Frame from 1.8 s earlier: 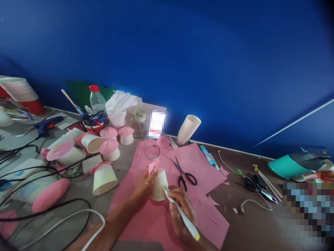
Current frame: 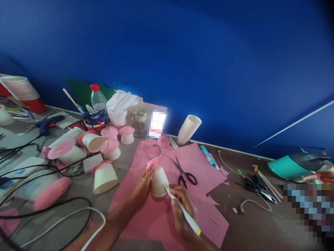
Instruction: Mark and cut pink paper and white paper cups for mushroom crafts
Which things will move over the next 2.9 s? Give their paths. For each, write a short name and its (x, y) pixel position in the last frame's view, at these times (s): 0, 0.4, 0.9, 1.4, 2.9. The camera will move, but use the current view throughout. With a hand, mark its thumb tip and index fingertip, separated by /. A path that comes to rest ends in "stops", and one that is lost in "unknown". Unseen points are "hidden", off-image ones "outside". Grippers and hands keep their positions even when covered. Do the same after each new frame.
white marker with yellow end: (184, 211) (182, 213) (185, 211) (177, 220) (178, 214)
right hand: (175, 199)/(170, 195) (173, 202)/(168, 197) (176, 199)/(171, 195) (168, 208)/(164, 203) (171, 202)/(166, 196)

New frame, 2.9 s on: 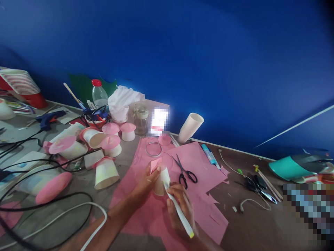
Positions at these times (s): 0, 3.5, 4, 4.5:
right hand: (171, 200)/(167, 194) (173, 200)/(169, 196) (170, 203)/(164, 202) (169, 202)/(164, 200)

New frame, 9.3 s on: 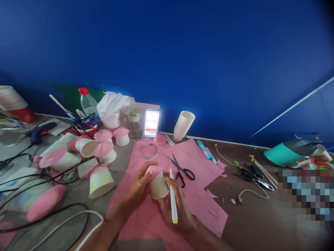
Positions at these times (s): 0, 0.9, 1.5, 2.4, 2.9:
white marker with yellow end: (173, 197) (170, 195) (184, 197) (177, 198) (177, 197)
pink paper mushroom cap: (154, 170) (155, 174) (163, 182) (160, 179) (161, 182)
left hand: (154, 168)/(157, 165) (160, 173)/(159, 166) (167, 188)/(168, 173) (164, 182)/(162, 165) (165, 187)/(164, 167)
right hand: (162, 197)/(166, 178) (162, 195)/(167, 177) (175, 191)/(178, 176) (170, 191)/(168, 179) (170, 192)/(170, 178)

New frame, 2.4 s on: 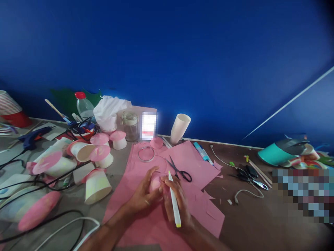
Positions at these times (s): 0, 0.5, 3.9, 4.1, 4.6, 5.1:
white marker with yellow end: (174, 201) (174, 200) (180, 187) (183, 186) (183, 184) (181, 186)
white paper cup: (158, 192) hidden (162, 202) (162, 199) (149, 174) (149, 173)
pink paper mushroom cap: (158, 182) (159, 185) (163, 178) (166, 177) (168, 175) (165, 179)
left hand: (162, 185)/(160, 168) (162, 190)/(162, 170) (165, 199)/(173, 182) (161, 196)/(166, 174) (153, 173)/(146, 161) (149, 177)/(150, 165)
right hand: (168, 194)/(165, 181) (167, 194)/(167, 180) (173, 178)/(169, 173) (176, 176)/(174, 171) (177, 173)/(174, 171) (174, 176)/(171, 171)

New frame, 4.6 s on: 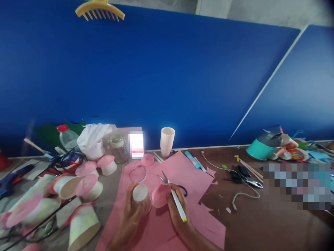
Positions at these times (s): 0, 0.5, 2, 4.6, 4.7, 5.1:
white marker with yellow end: (177, 202) (175, 206) (169, 209) (155, 240) stops
white paper cup: (141, 198) (140, 198) (140, 196) (134, 195) stops
pink paper mushroom cap: (161, 195) (158, 200) (156, 204) stops
right hand: (169, 191)/(166, 189) (167, 195)/(164, 190) (165, 204)/(161, 192) stops

